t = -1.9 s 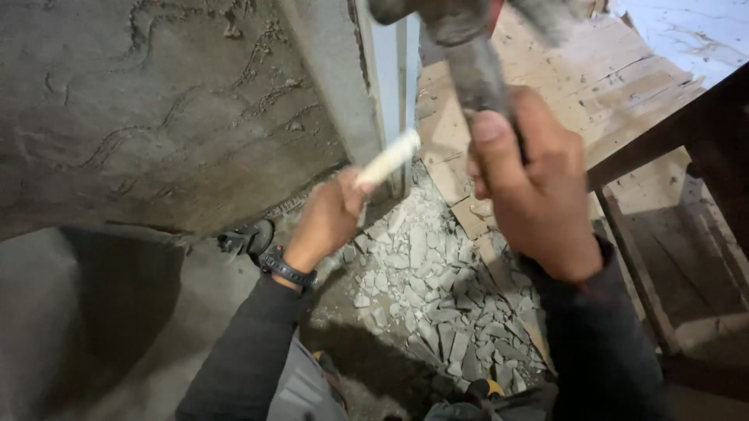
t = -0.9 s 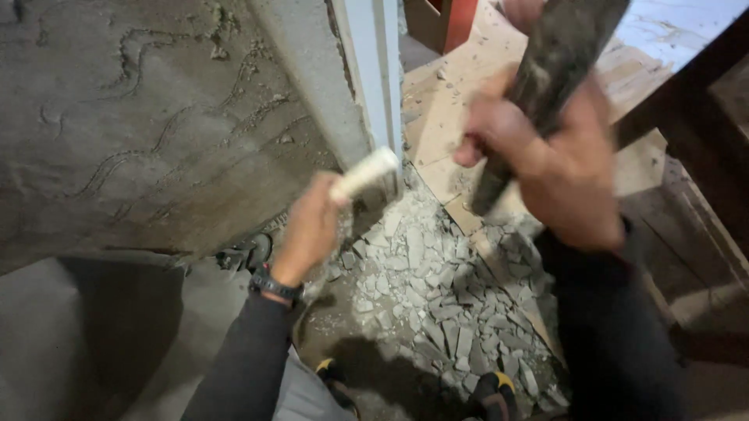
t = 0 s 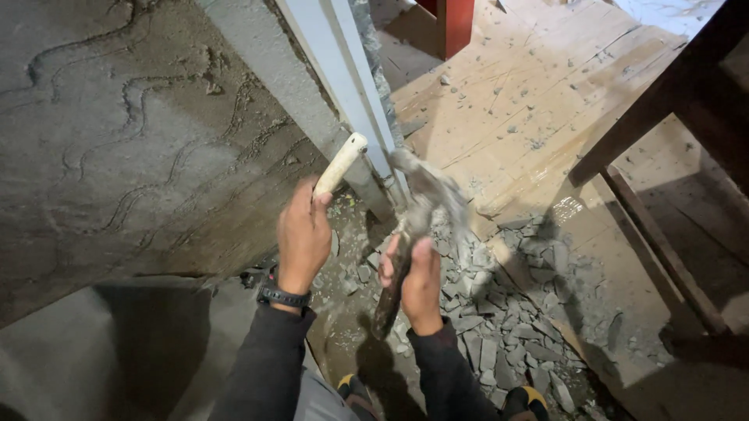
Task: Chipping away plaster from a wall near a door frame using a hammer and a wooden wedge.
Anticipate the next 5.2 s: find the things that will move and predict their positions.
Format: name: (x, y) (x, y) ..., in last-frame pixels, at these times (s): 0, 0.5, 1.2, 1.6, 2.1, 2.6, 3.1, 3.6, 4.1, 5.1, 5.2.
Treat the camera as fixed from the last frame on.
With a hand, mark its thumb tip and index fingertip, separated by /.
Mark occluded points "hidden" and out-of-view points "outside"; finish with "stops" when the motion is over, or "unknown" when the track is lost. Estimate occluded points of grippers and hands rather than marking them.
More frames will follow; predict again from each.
claw hammer with dark handle: (410, 230) (402, 235) (437, 219) (409, 227) (392, 223) (414, 220) (419, 231) (420, 218) (370, 204) (405, 231) (427, 236)
pale wooden wedge stick: (335, 171) (336, 170) (352, 183) (337, 175) (339, 167) (359, 189) (338, 163) (355, 180) (343, 192) (344, 178) (345, 176)
left hand: (324, 197)/(324, 184) (319, 195)/(323, 186) (340, 202)/(343, 190) (330, 196)/(326, 182) (330, 194)/(329, 183) (350, 206)/(353, 190) (329, 184)/(340, 178) (343, 204)/(349, 188) (340, 204)/(345, 197) (341, 194)/(331, 192) (342, 196)/(331, 194)
right hand: (432, 238)/(389, 258) (393, 245)/(368, 255) (449, 217)/(412, 240) (421, 224)/(391, 251) (400, 217)/(372, 241) (431, 208)/(393, 237) (429, 243)/(385, 263) (435, 204)/(405, 238) (374, 200)/(372, 248) (428, 235)/(385, 255) (447, 251)/(395, 255)

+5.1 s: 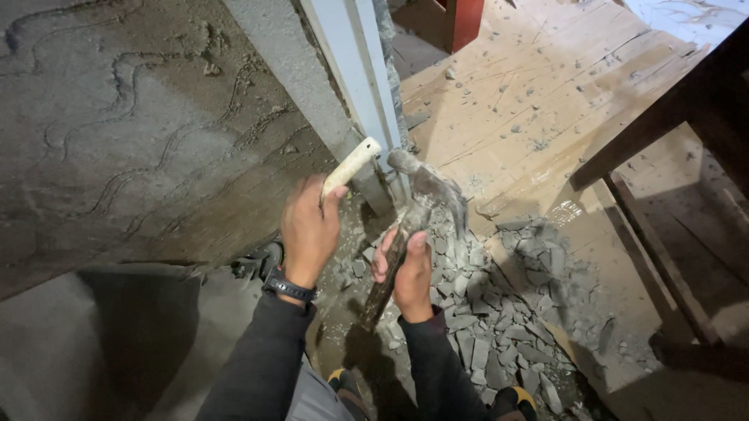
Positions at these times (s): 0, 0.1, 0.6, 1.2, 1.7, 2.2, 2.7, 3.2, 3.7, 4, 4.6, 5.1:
claw hammer with dark handle: (406, 228) (429, 234) (414, 253) (402, 215) (431, 222) (429, 220) (405, 215) (412, 213) (395, 177) (428, 185) (432, 194) (388, 183)
pale wooden wedge stick: (345, 171) (346, 169) (342, 164) (344, 158) (355, 176) (349, 172) (348, 165) (355, 178) (333, 151) (399, 231) (333, 149) (331, 157)
left hand: (341, 188)/(331, 185) (343, 189)/(331, 188) (336, 180)/(328, 184) (337, 181)/(353, 188) (347, 194)/(339, 183) (344, 192)/(342, 186) (345, 188)/(341, 187) (351, 201)/(353, 191) (329, 170)/(345, 178) (378, 252)/(382, 257) (328, 169)/(347, 187) (328, 163)/(343, 196)
right hand: (430, 233)/(385, 252) (449, 249)/(396, 252) (427, 270)/(377, 253) (406, 212)/(383, 239) (449, 219)/(408, 236) (446, 223)/(404, 242) (407, 216)/(381, 239) (421, 209)/(391, 235) (395, 197)/(393, 233) (428, 191)/(416, 216) (440, 207)/(417, 198) (395, 200)/(378, 207)

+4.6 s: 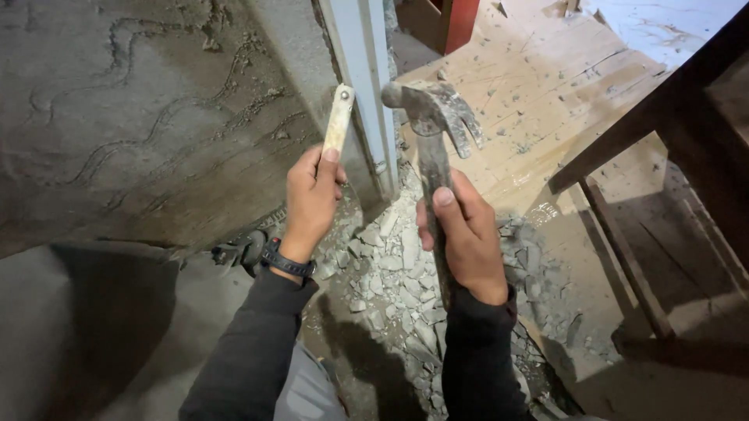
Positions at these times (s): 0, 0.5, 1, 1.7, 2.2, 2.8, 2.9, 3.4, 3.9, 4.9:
claw hammer with dark handle: (435, 175) (395, 161) (434, 200) (413, 212) (398, 211) (389, 199) (387, 192) (435, 207) (411, 219) (425, 195)
pale wooden wedge stick: (336, 129) (334, 136) (364, 180) (350, 157) (351, 154) (347, 153) (343, 148) (346, 156) (348, 156) (322, 142)
left hand: (330, 149)/(347, 169) (330, 143)/(343, 177) (346, 197)/(349, 187) (341, 178)/(333, 164) (339, 176)/(333, 167) (333, 178)/(330, 167) (332, 171)/(332, 162) (339, 177)/(336, 162) (341, 179)/(339, 165) (317, 153)/(332, 164)
right hand: (443, 187)/(420, 179) (401, 177)/(383, 185) (423, 189)/(422, 194) (391, 207)/(396, 218) (371, 208)/(366, 245) (367, 204)/(366, 224) (362, 197)/(365, 218) (411, 197)/(408, 218) (422, 210)/(391, 232) (446, 189)/(408, 205)

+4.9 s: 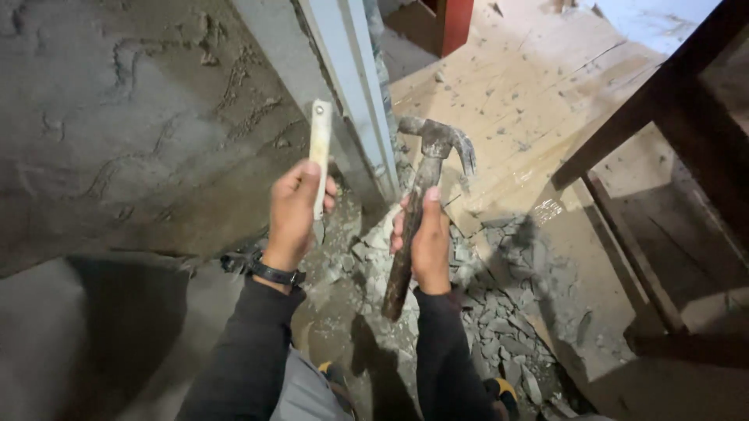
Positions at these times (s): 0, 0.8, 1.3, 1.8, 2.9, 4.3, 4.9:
claw hammer with dark handle: (420, 199) (391, 178) (463, 190) (427, 200) (428, 256) (427, 223) (396, 211)
pale wooden wedge stick: (318, 152) (336, 145) (344, 149) (352, 178) (352, 169) (352, 171) (351, 176)
left hand: (314, 162)/(329, 172) (328, 165)/(342, 180) (337, 169)/(349, 176) (348, 200)/(346, 184) (339, 193)/(338, 181) (342, 192)/(345, 177) (341, 178)/(352, 187)
right hand: (440, 192)/(405, 209) (391, 188)/(396, 230) (476, 183)/(447, 201) (436, 192)/(412, 210) (414, 246)/(389, 250) (433, 219)/(408, 237) (395, 207)/(377, 232)

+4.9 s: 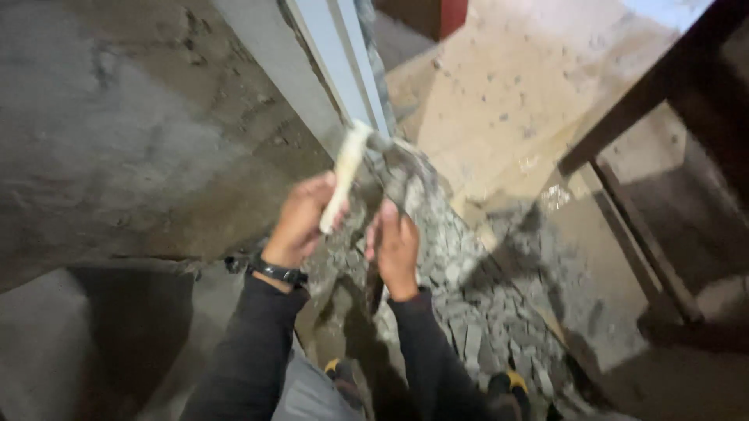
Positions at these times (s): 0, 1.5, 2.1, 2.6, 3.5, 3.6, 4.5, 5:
claw hammer with dark handle: (392, 208) (424, 215) (391, 223) (384, 207) (413, 221) (413, 226) (392, 238) (428, 211)
pale wooden wedge stick: (343, 173) (345, 173) (344, 168) (343, 172) (344, 174) (343, 174) (337, 163) (381, 214)
left hand: (333, 176)/(345, 184) (337, 197)/(333, 178) (332, 192)/(334, 178) (333, 191)/(340, 189) (331, 194)/(332, 178) (331, 192)/(334, 178) (325, 182)/(327, 173) (369, 231)/(367, 235)
right hand: (391, 203)/(373, 231) (409, 207)/(413, 215) (400, 220)/(371, 238) (385, 202)/(371, 234) (437, 211)/(397, 234) (439, 222)/(396, 238) (405, 234)/(369, 244) (419, 197)/(414, 194)

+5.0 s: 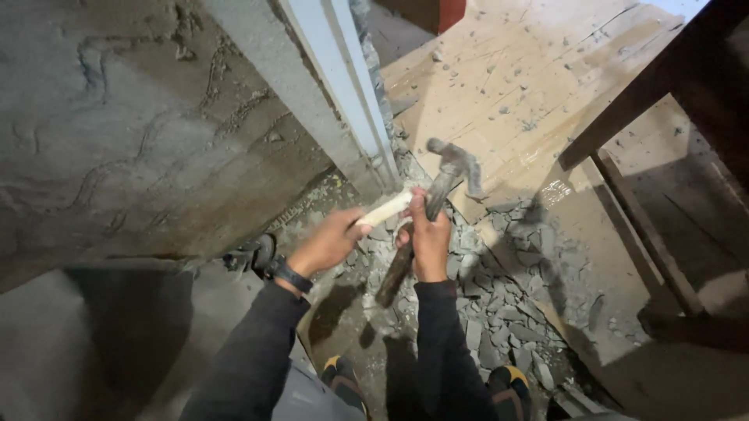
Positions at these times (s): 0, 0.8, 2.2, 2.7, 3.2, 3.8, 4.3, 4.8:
claw hammer with dark handle: (428, 208) (427, 209) (426, 212) (441, 218) (373, 216) (370, 213) (387, 242) (407, 220)
pale wooden wedge stick: (380, 212) (346, 171) (371, 183) (345, 169) (351, 172) (341, 164) (344, 166) (346, 172)
left hand: (368, 229)/(366, 233) (339, 192)/(334, 180) (358, 201)/(365, 214) (329, 190)/(331, 182) (337, 193)/(342, 180) (326, 184)/(328, 178) (328, 186)/(331, 185) (331, 191)/(333, 179)
right hand: (419, 194)/(413, 191) (408, 202)/(410, 209) (453, 196)/(413, 220) (471, 216)/(418, 227) (391, 215)/(360, 241) (388, 213)/(353, 237) (409, 220)/(379, 239) (438, 203)/(395, 226)

